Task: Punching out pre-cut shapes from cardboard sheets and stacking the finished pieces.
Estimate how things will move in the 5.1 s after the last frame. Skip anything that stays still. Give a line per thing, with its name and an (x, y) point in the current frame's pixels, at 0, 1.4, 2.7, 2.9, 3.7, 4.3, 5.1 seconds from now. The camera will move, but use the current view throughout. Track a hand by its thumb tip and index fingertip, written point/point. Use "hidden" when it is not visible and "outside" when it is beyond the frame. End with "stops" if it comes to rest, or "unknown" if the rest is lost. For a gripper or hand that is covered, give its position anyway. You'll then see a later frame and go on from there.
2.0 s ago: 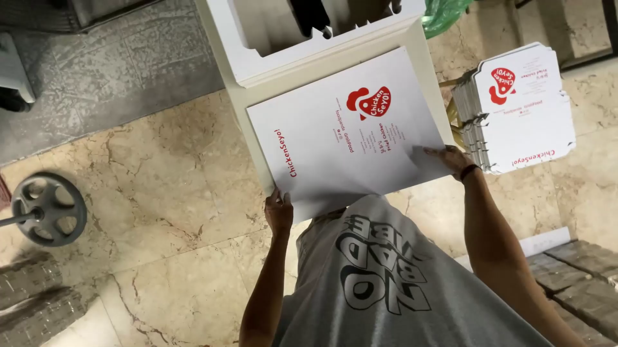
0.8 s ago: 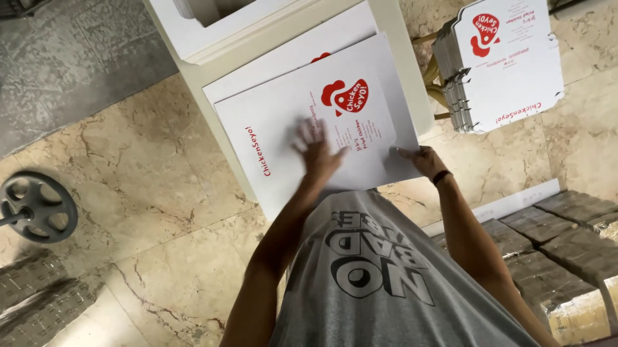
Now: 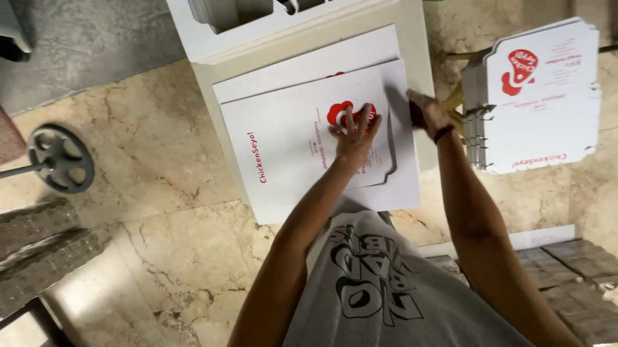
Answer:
white die-cut cardboard sheet (outer frame): (321, 143) (321, 145) (325, 139) (340, 143) (333, 166) (325, 157) (341, 152)
left hand: (359, 155)/(379, 120) (342, 159)/(346, 114) (348, 166)/(358, 151) (325, 160)/(358, 157) (326, 192)/(355, 161) (282, 209)/(296, 174) (298, 165)/(309, 143)
right hand: (410, 91)/(404, 89) (431, 102)/(436, 122) (367, 225)/(366, 201) (384, 182)/(381, 186) (320, 235)/(320, 226) (282, 209)/(296, 215) (313, 208)/(318, 211)

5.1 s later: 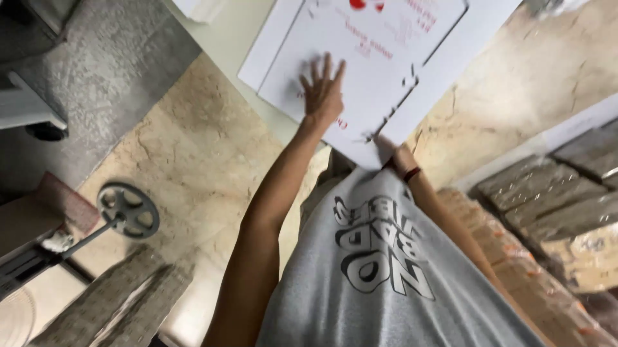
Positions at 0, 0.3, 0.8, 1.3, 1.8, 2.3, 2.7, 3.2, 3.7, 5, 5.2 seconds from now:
white die-cut cardboard sheet (outer frame): (381, 58) (386, 47) (451, 34) (338, 69) (362, 71) (357, 62) (362, 64) (355, 64) (351, 63) (350, 65) (355, 68)
left hand: (340, 96)/(343, 65) (329, 32)/(298, 9) (354, 54)/(352, 60) (366, 160)/(365, 155) (349, 135)/(345, 139) (380, 132)/(382, 136) (424, 89)/(412, 60) (436, 74)/(431, 22) (433, 54)/(426, 17) (430, 73)/(432, 33) (430, 73)/(434, 31)
right hand: (374, 134)/(380, 140) (378, 137)/(387, 137) (418, 142)/(435, 135) (447, 3)/outside (457, 30)/outside outside (442, 59)/(458, 42) (442, 7)/(442, 11) (429, 14)/(452, 7) (439, 48)/(453, 45) (438, 49)/(454, 48)

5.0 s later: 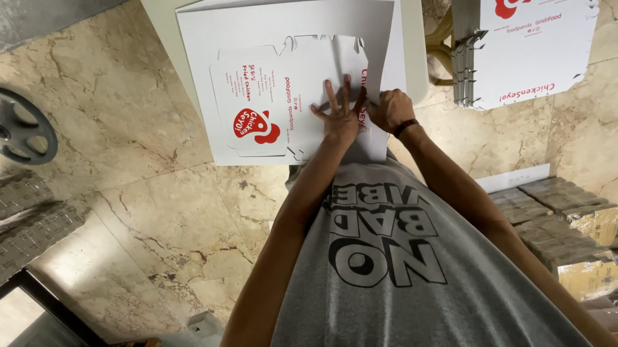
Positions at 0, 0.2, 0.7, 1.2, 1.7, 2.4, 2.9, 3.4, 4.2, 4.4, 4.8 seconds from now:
left hand: (354, 123)/(365, 90) (355, 122)/(367, 89) (365, 132)/(367, 86) (365, 132)/(367, 85) (363, 131)/(366, 88) (366, 124)/(372, 77) (366, 130)/(371, 82) (366, 133)/(372, 83) (353, 110)/(372, 82) (352, 112)/(370, 80) (311, 136)/(328, 100)
right hand: (367, 106)/(379, 107) (361, 110)/(375, 113) (366, 105)/(384, 120) (361, 93)/(381, 108) (372, 113)/(391, 122) (380, 135)/(382, 152) (392, 131)/(383, 131) (371, 129)/(369, 143) (360, 152)/(359, 150) (376, 131)/(370, 145) (324, 141)/(320, 152)

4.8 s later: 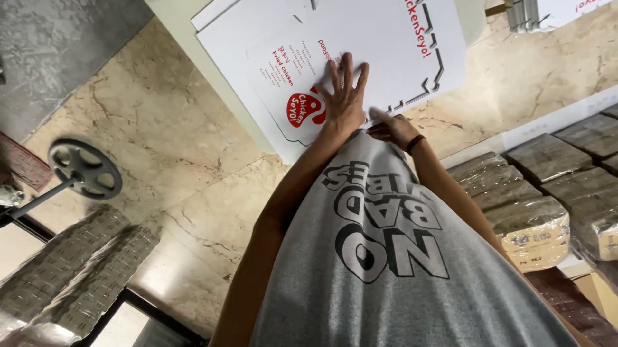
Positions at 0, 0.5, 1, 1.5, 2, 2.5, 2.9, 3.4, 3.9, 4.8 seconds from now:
white die-cut cardboard sheet (outer frame): (330, 58) (333, 67) (332, 42) (336, 43) (337, 42) (341, 37) (357, 46) outside outside outside
left hand: (355, 109)/(366, 63) (351, 104)/(367, 61) (292, 115)/(259, 93) (285, 115)/(249, 112) (272, 119)/(251, 120) (282, 124)/(253, 121) (272, 129)/(225, 128) outside outside outside
right hand: (372, 109)/(367, 123) (367, 116)/(362, 136) (431, 78)/(435, 73) (419, 30)/(450, 5) (417, 11)/outside (430, 3)/outside outside unknown

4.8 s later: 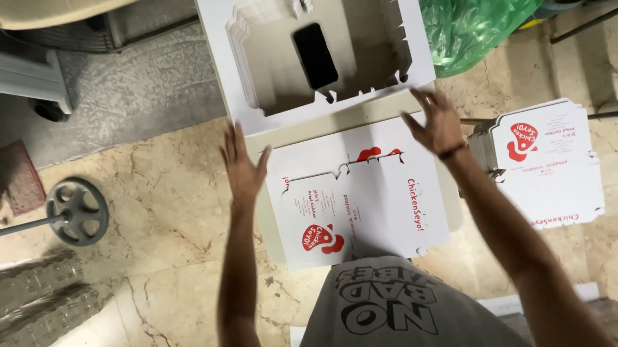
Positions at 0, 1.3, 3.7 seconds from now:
ChickenSeyo cut-out box blanks: (355, 210) (488, 216) hidden
left hand: (274, 149)/(241, 124) (433, 185)/(443, 162) unknown
right hand: (402, 119)/(409, 92) (526, 267)/(539, 262) outside

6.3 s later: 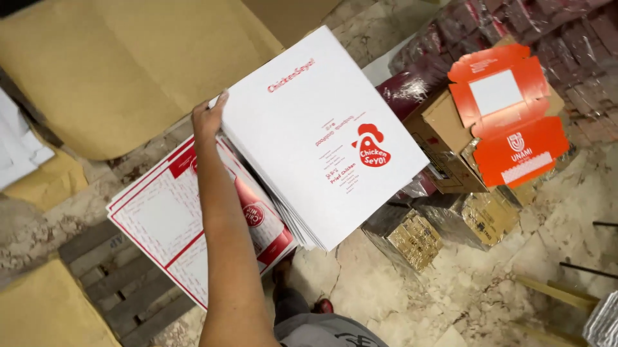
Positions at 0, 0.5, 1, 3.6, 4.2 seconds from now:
bunch of white ChickenSeyo printed sheets: (323, 135) (356, 160) (341, 178) outside (605, 342)
left hand: (229, 89)/(221, 100) (223, 164)/(225, 170) (251, 224)/(250, 227) outside outside/(600, 257)

